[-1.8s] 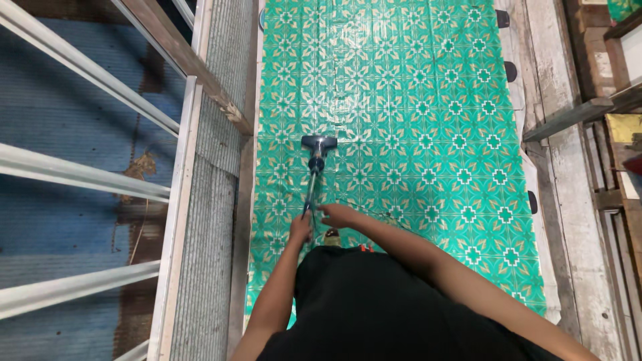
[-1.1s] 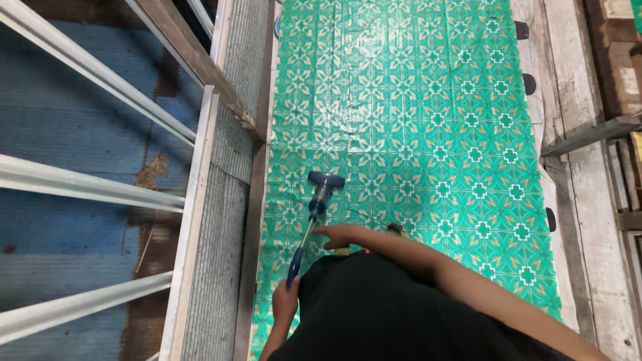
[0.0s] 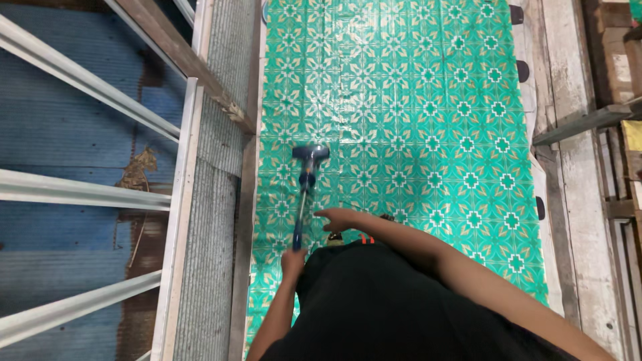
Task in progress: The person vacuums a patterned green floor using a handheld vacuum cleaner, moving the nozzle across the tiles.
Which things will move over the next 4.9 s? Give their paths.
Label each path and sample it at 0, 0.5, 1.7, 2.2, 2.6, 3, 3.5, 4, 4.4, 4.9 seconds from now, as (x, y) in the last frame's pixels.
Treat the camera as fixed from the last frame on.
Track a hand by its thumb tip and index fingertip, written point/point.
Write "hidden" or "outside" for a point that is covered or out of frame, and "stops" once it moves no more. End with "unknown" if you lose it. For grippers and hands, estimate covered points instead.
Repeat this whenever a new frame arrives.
dark blue corded stick vacuum cleaner: (307, 182) (301, 191) (293, 217) (311, 162) (320, 164) (310, 206) (328, 156) (341, 141) (346, 155) (365, 220)
left hand: (308, 246)/(302, 254) (302, 258)/(299, 267) (273, 294)/(268, 313) (298, 217)/(289, 222) (313, 224)/(304, 227) (296, 275)/(290, 288) (323, 213)/(319, 214) (352, 222)/(352, 219) (346, 233)/(349, 230) (367, 275)/(364, 264)
right hand: (324, 229)/(313, 211) (312, 242)/(298, 226) (309, 236)/(297, 221) (315, 223)/(306, 207) (325, 219)/(320, 200) (321, 228)/(315, 211) (318, 198)/(324, 210) (344, 181)/(344, 183) (357, 198)/(363, 197) (382, 288)/(389, 288)

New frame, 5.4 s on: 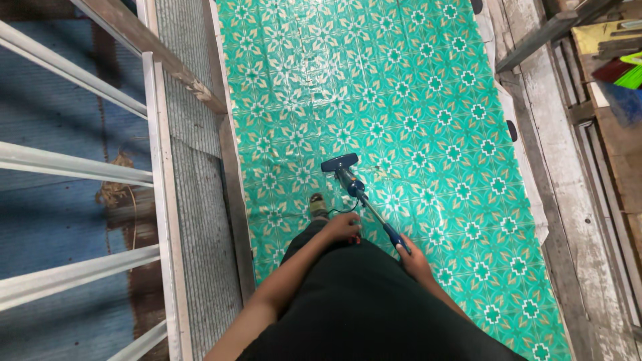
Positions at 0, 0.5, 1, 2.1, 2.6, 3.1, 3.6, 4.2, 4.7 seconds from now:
dark blue corded stick vacuum cleaner: (356, 189) (325, 130) (311, 92) (334, 125) (335, 120) (355, 188) (340, 127) (330, 91) (354, 139)
left hand: (360, 227)/(359, 221) (325, 201)/(326, 194) (305, 191)/(305, 184) (344, 213)/(350, 203) (349, 205)/(357, 186) (366, 242)/(387, 224) (364, 206)/(380, 185) (353, 163)/(366, 137) (372, 207)/(391, 198)
right hand: (396, 245)/(399, 233) (347, 173)/(352, 163) (333, 121)/(339, 111) (353, 175)/(360, 174) (358, 168)/(367, 171) (385, 272)/(395, 268) (369, 184)/(377, 185) (361, 142)/(370, 148) (384, 202)/(394, 208)

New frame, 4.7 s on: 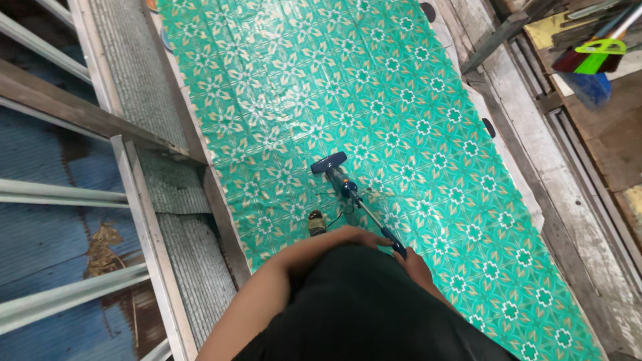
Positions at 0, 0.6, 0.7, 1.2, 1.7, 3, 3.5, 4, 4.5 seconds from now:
dark blue corded stick vacuum cleaner: (349, 191) (317, 133) (317, 133) (361, 181) (364, 163) (381, 209) (362, 131) (361, 129) (375, 163)
left hand: (383, 262)/(398, 245) (352, 227)/(352, 199) (352, 227)/(353, 201) (368, 239)/(375, 213) (365, 234)/(370, 209) (387, 252)/(392, 231) (378, 227)/(381, 208) (368, 196)/(373, 180) (378, 189)/(383, 173)
right hand: (394, 252)/(403, 254) (349, 163)/(360, 161) (352, 163)/(363, 162) (405, 249)/(415, 256) (394, 214)/(398, 226) (423, 277)/(423, 282) (386, 168)/(389, 181) (393, 174)/(399, 189) (424, 229)/(427, 243)

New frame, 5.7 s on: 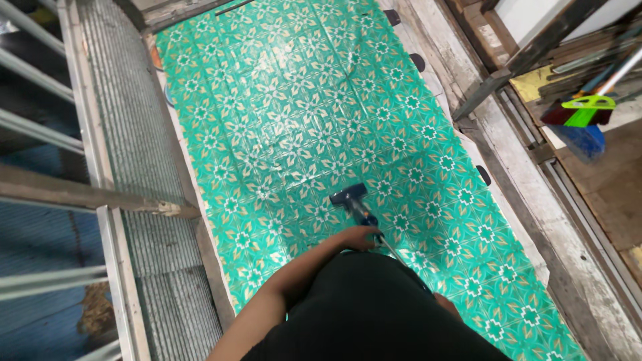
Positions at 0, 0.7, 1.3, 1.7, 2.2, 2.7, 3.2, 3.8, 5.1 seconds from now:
dark blue corded stick vacuum cleaner: (368, 221) (340, 162) (370, 215) (370, 209) (345, 159) (378, 214) (354, 169) (364, 178) (339, 143)
left hand: (374, 248)/(379, 231) (366, 246)/(367, 228) (374, 247)/(378, 230) (371, 248)/(375, 233) (368, 244)/(370, 226) (374, 237)/(378, 223) (370, 235)/(372, 221) (382, 234)/(381, 223) (364, 201)/(364, 188)
right hand: (420, 287)/(426, 298) (372, 196)/(381, 201) (419, 285)/(424, 286) (421, 271)/(425, 267) (379, 193)/(380, 192) (432, 285)/(434, 282) (395, 208)/(400, 204) (410, 226)/(413, 217) (375, 180)/(381, 173)

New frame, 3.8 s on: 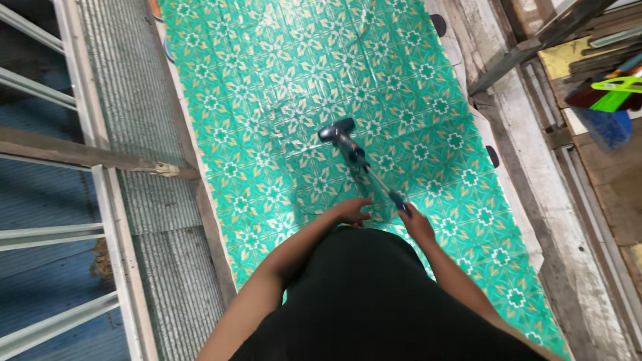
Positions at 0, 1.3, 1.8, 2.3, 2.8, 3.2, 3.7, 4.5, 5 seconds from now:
dark blue corded stick vacuum cleaner: (357, 156) (334, 117) (334, 121) (306, 71) (316, 58) (301, 16) (284, 6) outside outside
left hand: (369, 216)/(371, 204) (355, 181)/(357, 166) (343, 164)/(346, 150) (339, 156)/(342, 144) (348, 120)/(346, 109) (332, 83)/(318, 71) (316, 58)/(306, 41) (297, 7)/(289, 2) outside
right hand: (398, 211)/(404, 200) (368, 160)/(375, 152) (381, 165)/(387, 158) (336, 114)/(340, 110) (333, 102)/(336, 106) (316, 56)/(320, 60) (299, 46)/(304, 50) outside outside

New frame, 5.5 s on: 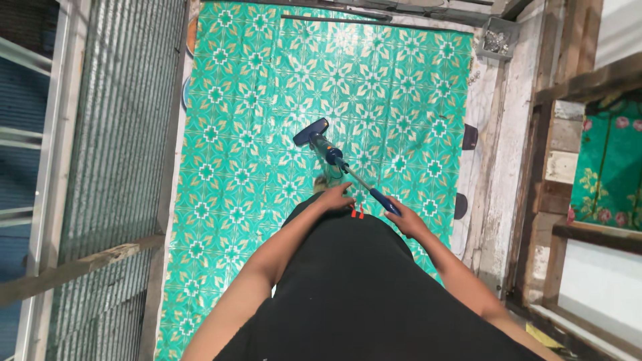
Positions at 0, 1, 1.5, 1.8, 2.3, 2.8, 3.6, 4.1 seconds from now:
dark blue corded stick vacuum cleaner: (334, 156) (311, 79) (300, 52) (286, 43) (323, 30) (261, 43) (262, 24) (239, 68)
left hand: (356, 199)/(352, 179) (344, 110)/(338, 97) (352, 72)/(340, 63) (358, 49)/(340, 46) (356, 40)/(339, 45) (321, 44)/(307, 53) (287, 34)/(278, 51) (275, 10)/(270, 32)
right hand: (386, 215)/(388, 197) (385, 108)/(378, 92) (372, 52)/(362, 43) (349, 37)/(338, 29) (405, 5)/outside (325, 6)/(303, 2) outside outside/(225, 16)

